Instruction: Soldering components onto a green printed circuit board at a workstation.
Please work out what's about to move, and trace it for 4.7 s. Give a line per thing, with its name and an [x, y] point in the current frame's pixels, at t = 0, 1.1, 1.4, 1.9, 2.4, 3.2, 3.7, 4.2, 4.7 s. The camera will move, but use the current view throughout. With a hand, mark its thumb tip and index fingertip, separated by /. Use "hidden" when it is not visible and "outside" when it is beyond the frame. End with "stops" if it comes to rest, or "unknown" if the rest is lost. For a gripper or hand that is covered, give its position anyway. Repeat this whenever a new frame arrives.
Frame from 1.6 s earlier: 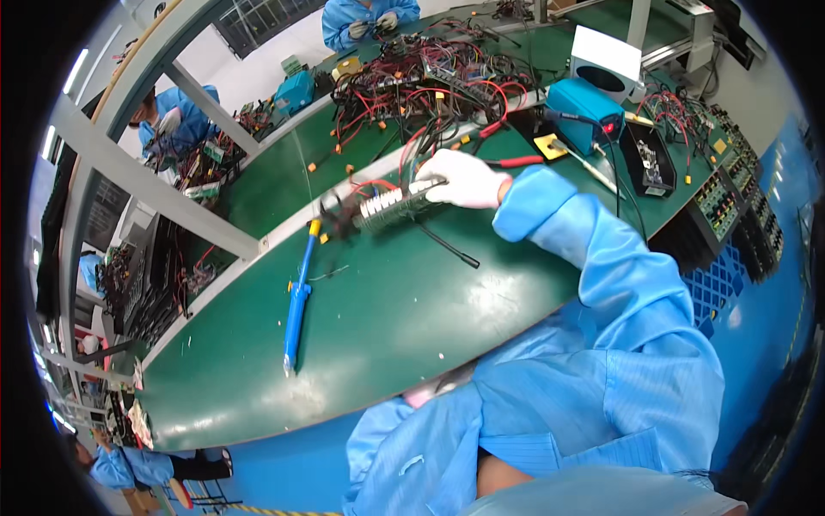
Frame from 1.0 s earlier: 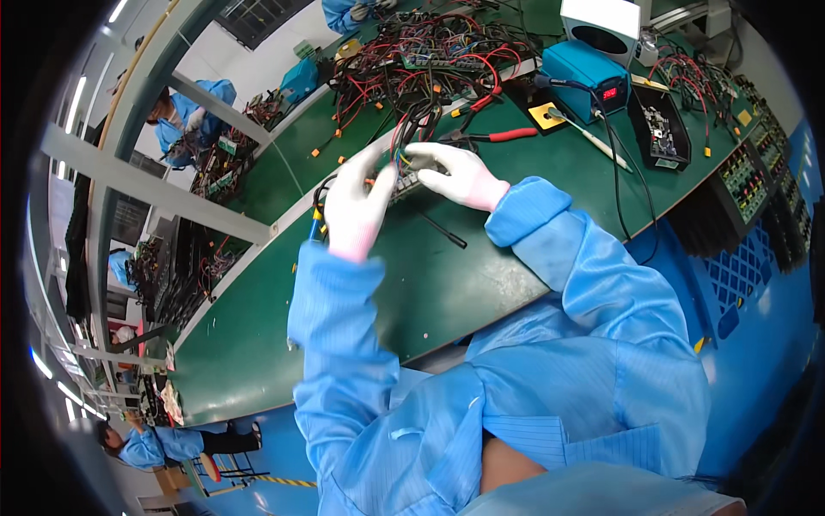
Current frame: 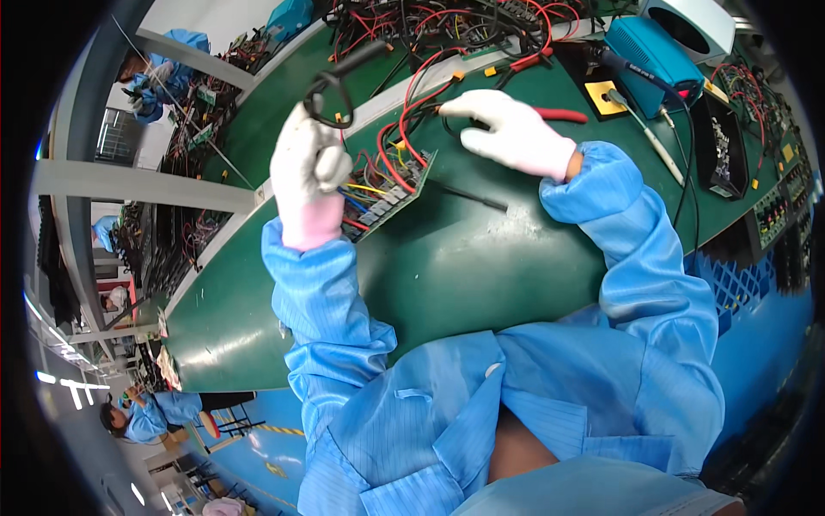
green circuit board with wires: [391, 206] [363, 180] [366, 195] [357, 187] [249, 228] [184, 287] [406, 240] [431, 247] [431, 237]
green circuit board with wires: [396, 213] [409, 172] [413, 187] [406, 174] [413, 108] [371, 71] [381, 100] stops
left hand: [306, 126]/[316, 104] [388, 214]/[372, 175] [389, 227]/[380, 187] [391, 225]/[366, 198] [283, 239]/[274, 220] [206, 304]/[195, 277] [386, 264]/[385, 218] [394, 267]/[386, 238] [415, 224]/[409, 227]
right hand: [469, 130]/[456, 95] [405, 201]/[403, 179] [408, 220]/[403, 206] [409, 213]/[408, 189] [403, 141]/[413, 130] [407, 90]/[408, 55] [466, 94]/[448, 93] [529, 186]/[520, 192] [453, 202]/[462, 204]

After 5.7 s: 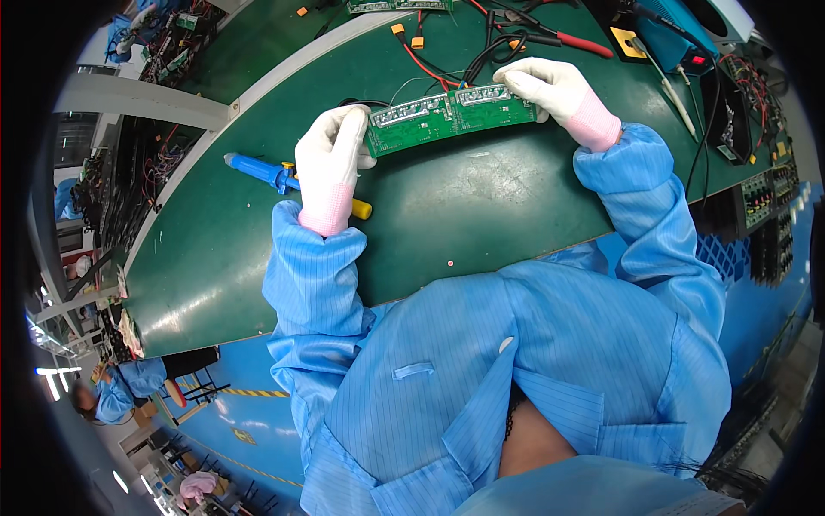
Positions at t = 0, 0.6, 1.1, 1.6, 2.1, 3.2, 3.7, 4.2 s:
green circuit board with wires: [451, 115] [447, 110] [433, 106] [467, 106] [458, 111] [477, 126] [474, 133] [474, 133]
thin silver solder wire: hidden hidden hidden hidden hidden hidden [509, 97] [457, 215]
left hand: [358, 114]/[368, 114] [345, 95]/[356, 95] [367, 53]/[355, 39] [433, 61]/[424, 36] [430, 59]/[414, 26] [448, 74]/[441, 41] [476, 104]/[466, 67] [374, 246]/[360, 228]
right hand: [511, 78]/[500, 81] [514, 78]/[499, 86] [502, 116]/[483, 120] [505, 150]/[492, 146] [514, 162]/[501, 151] [753, 52]/[716, 20] [567, 121]/[542, 111] [585, 198]/[582, 187]

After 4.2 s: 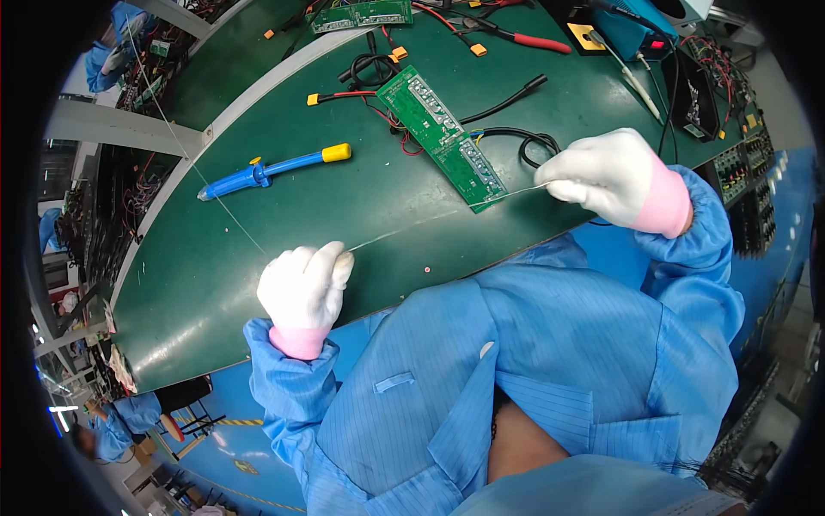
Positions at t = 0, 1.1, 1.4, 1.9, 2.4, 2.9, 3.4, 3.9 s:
soldering iron with dark blue handle: [623, 15] [641, 18] [601, 145] [555, 191] [550, 191] [548, 191] [550, 191] hidden
thin silver solder wire: [432, 219] [449, 173] [449, 166] [451, 164] [451, 164] [453, 163] stops
left hand: [354, 258]/[338, 242] [427, 195]/[425, 190] [428, 187]/[426, 184] [429, 187]/[427, 182] [431, 185]/[429, 180] [435, 181]/[434, 177] stops
right hand: [556, 190]/[552, 180] [632, 7]/[624, 4] [633, 149]/[615, 130] [574, 211]/[563, 184] stops

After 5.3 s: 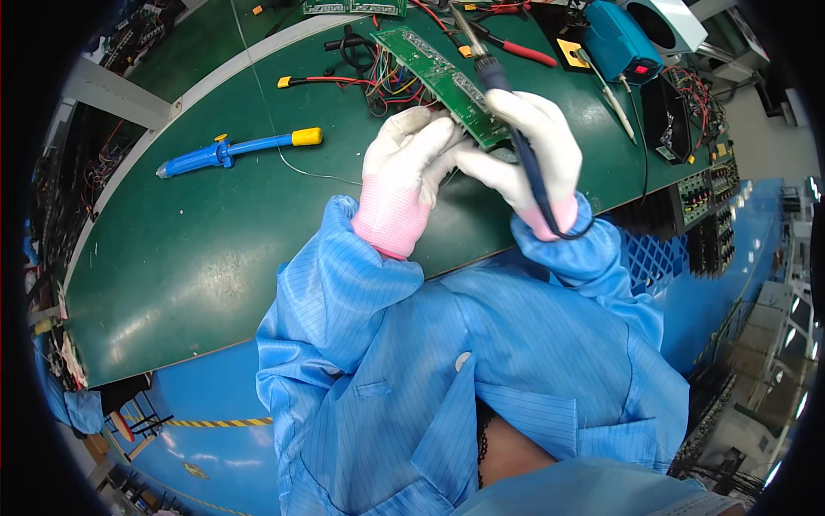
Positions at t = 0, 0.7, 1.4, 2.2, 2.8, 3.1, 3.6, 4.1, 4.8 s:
green circuit board with wires: [445, 84] [436, 83] [430, 115] [409, 143] [411, 145] stops
soldering iron with dark blue handle: [500, 93] [515, 78] [496, 129] [547, 194] [536, 195] [535, 193] [541, 181] [544, 178] [541, 189]
left hand: [437, 125]/[430, 107] [420, 123]/[421, 118] [406, 121]/[423, 132] [415, 158]/[421, 159] [411, 160]/[418, 156] [413, 160]/[417, 152] unknown
right hand: [483, 140]/[502, 93] [485, 119]/[512, 78] [469, 176]/[499, 137] [560, 204]/[559, 179] [552, 208]/[542, 185] [552, 208]/[541, 185] [564, 189]/[542, 170] [564, 181]/[545, 163] [563, 193]/[546, 175]

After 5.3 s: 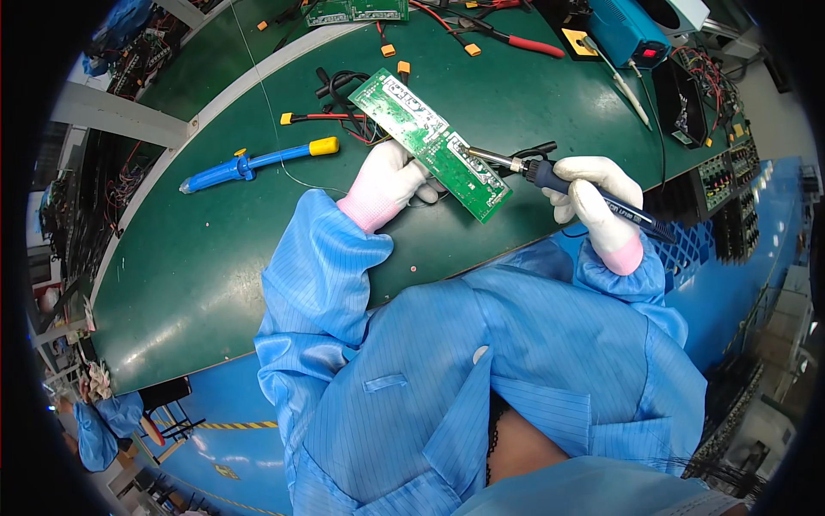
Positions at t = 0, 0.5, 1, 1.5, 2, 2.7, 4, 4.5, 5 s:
green circuit board with wires: [429, 143] [430, 143] [431, 143] [428, 143] [424, 145] [427, 144] [455, 115] [449, 124] [492, 123]
soldering iron with dark blue handle: [554, 179] [561, 158] [562, 139] [558, 153] [561, 158] [514, 156] [537, 134] [537, 141] [552, 103]
left hand: [432, 159]/[437, 156] [433, 161]/[437, 157] [433, 162]/[436, 156] [430, 161]/[439, 156] [427, 163]/[436, 153] [436, 162]/[442, 153] [424, 134]/[420, 125] [380, 122]/[372, 101] [443, 158]/[440, 128]
right hand: [577, 186]/[559, 167] [582, 165]/[560, 148] [580, 132]/[556, 124] [584, 151]/[559, 136] [542, 218]/[557, 163] [470, 227]/[502, 166] [508, 182]/[532, 134] [514, 186]/[531, 147] [514, 156]/[543, 111]

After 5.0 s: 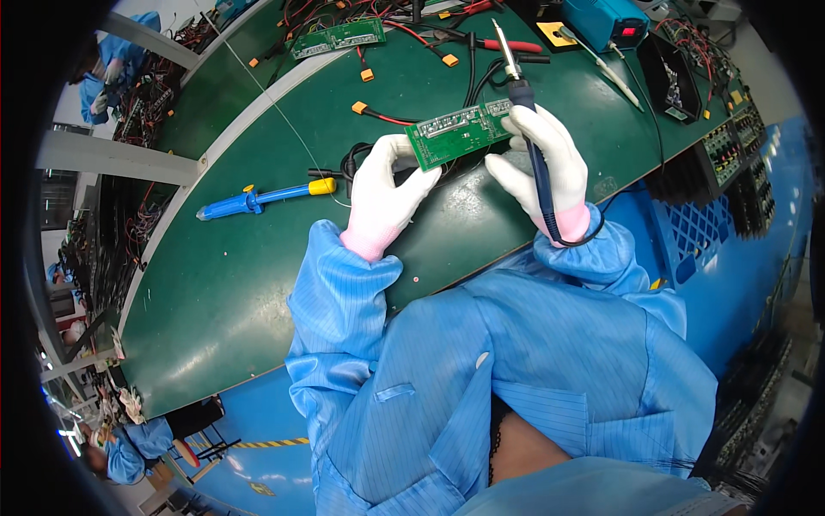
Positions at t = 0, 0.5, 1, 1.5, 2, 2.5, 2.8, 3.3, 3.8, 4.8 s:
green circuit board with wires: [472, 132] [474, 135] [477, 136] [491, 141] [491, 141] [491, 141] [495, 139] [448, 149] [435, 159] [436, 159]
soldering iron with dark blue handle: [523, 103] [533, 100] [557, 107] [508, 149] [528, 153] [504, 156] [546, 107] [522, 100] [499, 147] [493, 140]
thin silver solder wire: [339, 201] [339, 201] [413, 189] [408, 247] [421, 228] [476, 200] [436, 195] [378, 190] [382, 180] [387, 176]
left hand: [430, 172]/[425, 144] [367, 189]/[369, 162] [388, 220]/[385, 205] [375, 266]/[371, 250] [362, 267]/[360, 257] [470, 222]/[465, 201] [457, 191]/[454, 180] [376, 201]/[375, 201] [371, 216]/[371, 220] [380, 209]/[378, 212]
right hand: [496, 161]/[514, 113] [502, 155]/[523, 107] [526, 156]/[550, 110] [493, 234]/[507, 167] [509, 210]/[523, 176] [496, 199]/[506, 168] [528, 165]/[539, 124] [547, 120]/[525, 86] [521, 145]/[490, 132] [518, 134]/[486, 124]

